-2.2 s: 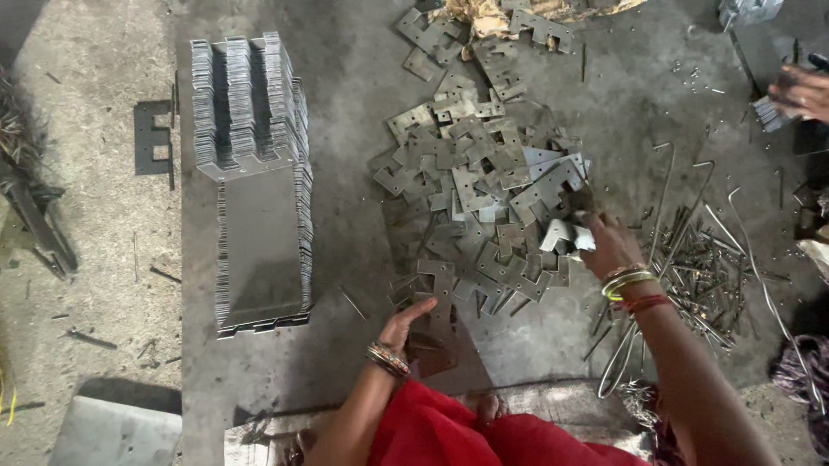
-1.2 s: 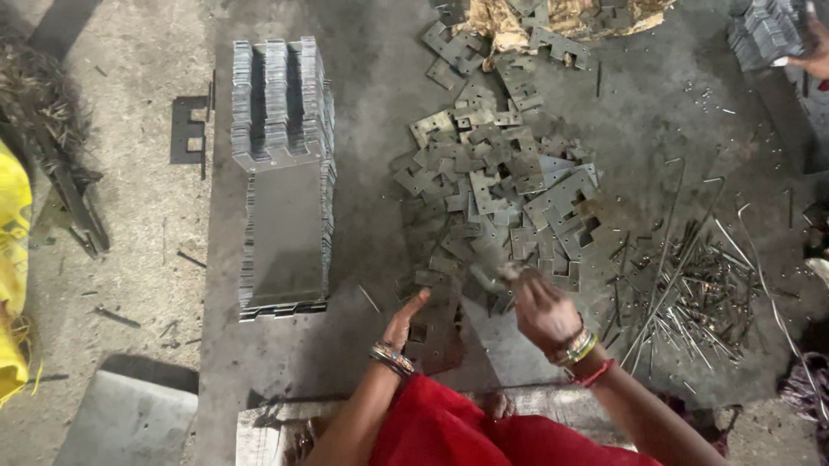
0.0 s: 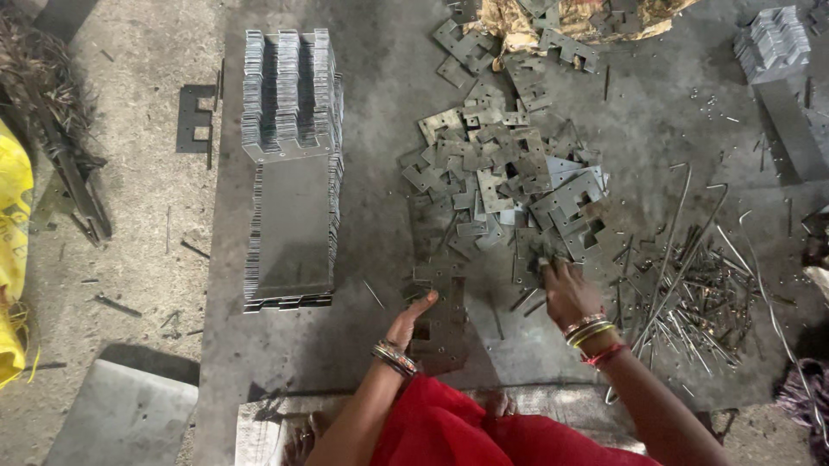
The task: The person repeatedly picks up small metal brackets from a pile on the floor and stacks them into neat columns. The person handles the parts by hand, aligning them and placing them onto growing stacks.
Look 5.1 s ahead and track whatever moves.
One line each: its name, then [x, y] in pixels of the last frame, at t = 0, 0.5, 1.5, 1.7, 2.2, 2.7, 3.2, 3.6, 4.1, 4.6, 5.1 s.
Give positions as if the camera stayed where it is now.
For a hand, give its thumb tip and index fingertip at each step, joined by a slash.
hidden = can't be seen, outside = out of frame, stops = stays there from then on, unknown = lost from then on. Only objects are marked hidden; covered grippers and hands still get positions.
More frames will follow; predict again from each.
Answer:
bunch of notched metal brackets: [439, 330] [439, 336] [387, 288] [380, 289] [501, 312] [497, 323] stops
left hand: [429, 294]/[445, 298] [427, 294]/[447, 300] [371, 282]/[381, 276] [374, 286]/[380, 282] [491, 323]/[492, 305] [496, 310]/[479, 296] [455, 306]/[448, 285] [452, 307]/[441, 284] [484, 342]/[480, 288] [487, 327]/[473, 288] [469, 312]/[463, 310]
right hand: [552, 278]/[548, 263] [532, 294]/[522, 274] [413, 332]/[408, 299] [425, 358]/[429, 307] [552, 353]/[585, 307] [511, 345]/[531, 304] [526, 332]/[546, 292] [510, 338]/[541, 294] [509, 340]/[541, 293] [507, 345]/[538, 297] [514, 340]/[539, 295]

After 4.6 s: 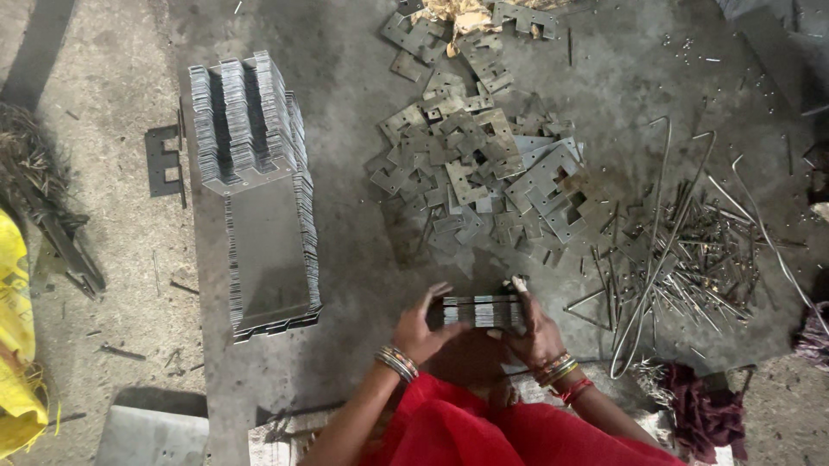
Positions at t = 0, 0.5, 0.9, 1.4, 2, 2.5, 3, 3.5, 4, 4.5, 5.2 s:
bunch of notched metal brackets: [482, 312] [481, 315] [480, 314] [480, 314] [479, 313] [479, 312] [484, 309] [453, 293] [278, 199] [246, 182] [247, 196]
left hand: [461, 323]/[444, 286] [445, 309]/[441, 308] [441, 310]/[442, 309] [442, 308]/[438, 307] [430, 303]/[428, 297] [486, 344]/[443, 281] [472, 327]/[479, 295] [457, 300]/[439, 281] [286, 236]/[256, 215] [253, 214]/[232, 151] [419, 239]/[399, 212]
right hand: [490, 336]/[516, 284] [497, 330]/[515, 281] [496, 333]/[515, 280] [496, 333]/[517, 279] [497, 331]/[512, 289] [484, 328]/[521, 282] [493, 331]/[526, 285] [506, 321]/[529, 294] [507, 319]/[518, 287] [507, 316]/[518, 280] [556, 209]/[564, 191]

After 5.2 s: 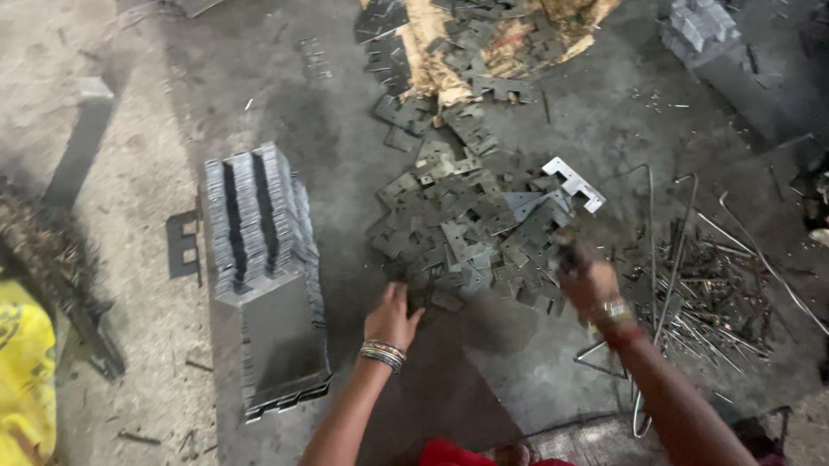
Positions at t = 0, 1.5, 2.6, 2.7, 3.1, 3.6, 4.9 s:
bunch of notched metal brackets: [405, 285] [414, 295] [417, 348] [422, 352] [460, 364] [443, 363] [447, 367]
shiny notched metal bracket: [574, 184] [592, 184] hidden hidden hidden hidden hidden
left hand: [422, 309]/[402, 284] [426, 319]/[397, 290] [421, 334]/[417, 330] [422, 327]/[430, 335] [445, 342]/[454, 328] [423, 337]/[448, 337] [434, 343]/[456, 345]
right hand: [557, 268]/[562, 249] [591, 199]/[602, 193] [601, 262]/[597, 246] [595, 263]/[594, 250] [521, 310]/[504, 289] [501, 335]/[491, 327] [529, 349]/[509, 337]

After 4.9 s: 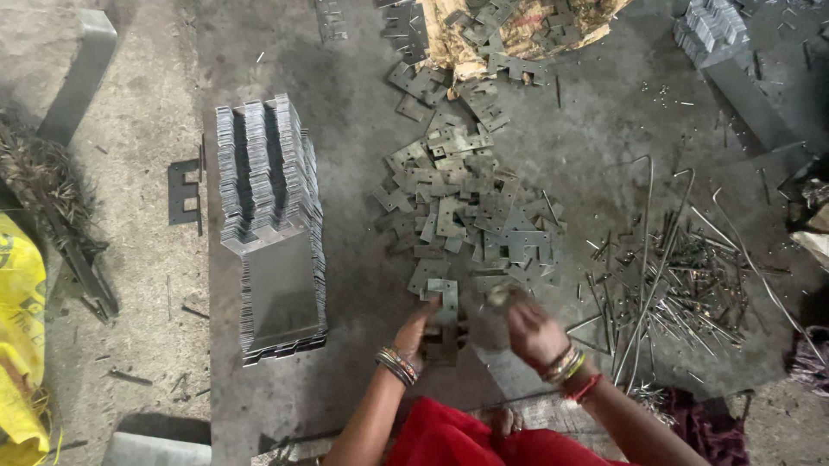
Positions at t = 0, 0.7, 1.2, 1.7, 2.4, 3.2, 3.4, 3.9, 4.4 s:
bunch of notched metal brackets: [442, 324] [438, 338] [436, 327] [443, 329] [443, 327] [445, 344] [442, 341] [441, 332] [440, 343]
grey E-shaped metal bracket: hidden [522, 260] [604, 276] [645, 263] stops
left hand: [432, 300]/[451, 305] [444, 321]/[447, 316] [448, 327]/[445, 319] [451, 327]/[445, 325] [454, 326]/[447, 323] [443, 317]/[445, 314] [440, 314]/[441, 314] [407, 294]/[435, 299] [419, 304]/[437, 307]
right hand: [520, 312]/[502, 299] [537, 274]/[535, 258] [617, 273]/[614, 260] [524, 233]/[533, 208] [511, 288]/[519, 261] [522, 283]/[550, 259] [530, 280]/[562, 257] [533, 289]/[548, 264] [504, 310]/[498, 283]

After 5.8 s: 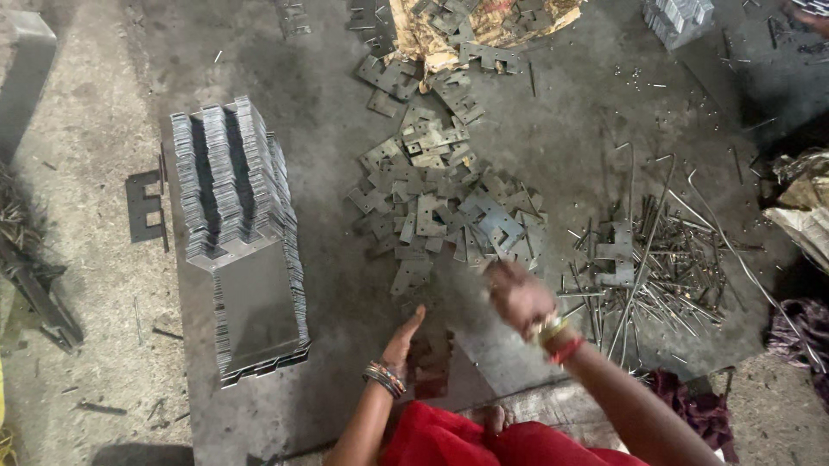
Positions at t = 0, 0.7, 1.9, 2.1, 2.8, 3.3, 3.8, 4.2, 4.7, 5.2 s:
left hand: [414, 310]/[432, 312] [411, 305]/[438, 311] [436, 330]/[449, 330] [429, 331]/[443, 328] [422, 324]/[433, 325] [402, 321]/[424, 326] [406, 325]/[425, 330] [399, 325]/[418, 333] [399, 330]/[423, 333] [405, 326]/[425, 331]
right hand: [489, 290]/[484, 275] [485, 288]/[476, 277] [503, 277]/[516, 243] [509, 280]/[517, 246] [492, 267]/[480, 240] [490, 249]/[475, 226] [488, 272]/[455, 260] [513, 289]/[491, 275] [513, 266]/[495, 238] [522, 246]/[499, 229]

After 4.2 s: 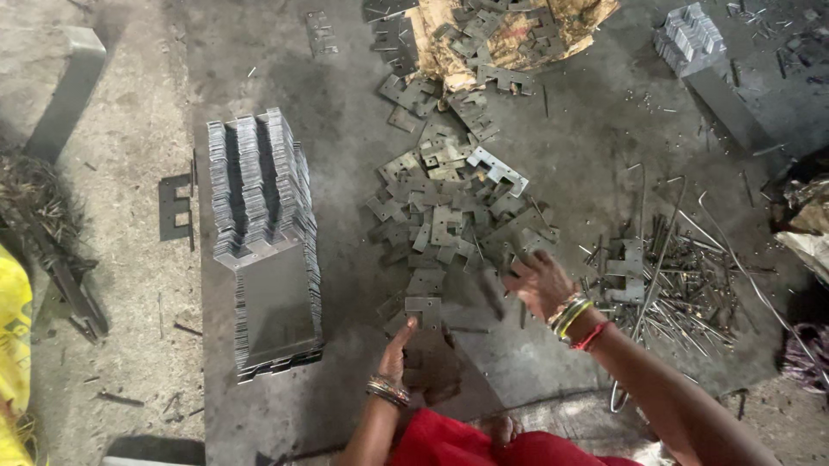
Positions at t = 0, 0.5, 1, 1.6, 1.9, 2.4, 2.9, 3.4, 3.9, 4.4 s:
right hand: [521, 290]/[500, 277] [521, 268]/[504, 241] [530, 250]/[508, 233] [494, 293]/[492, 275] [487, 263]/[500, 229] [487, 315]/[492, 300] [526, 260]/[536, 237] [502, 268]/[512, 240] [492, 273]/[487, 258] [502, 271]/[503, 245]

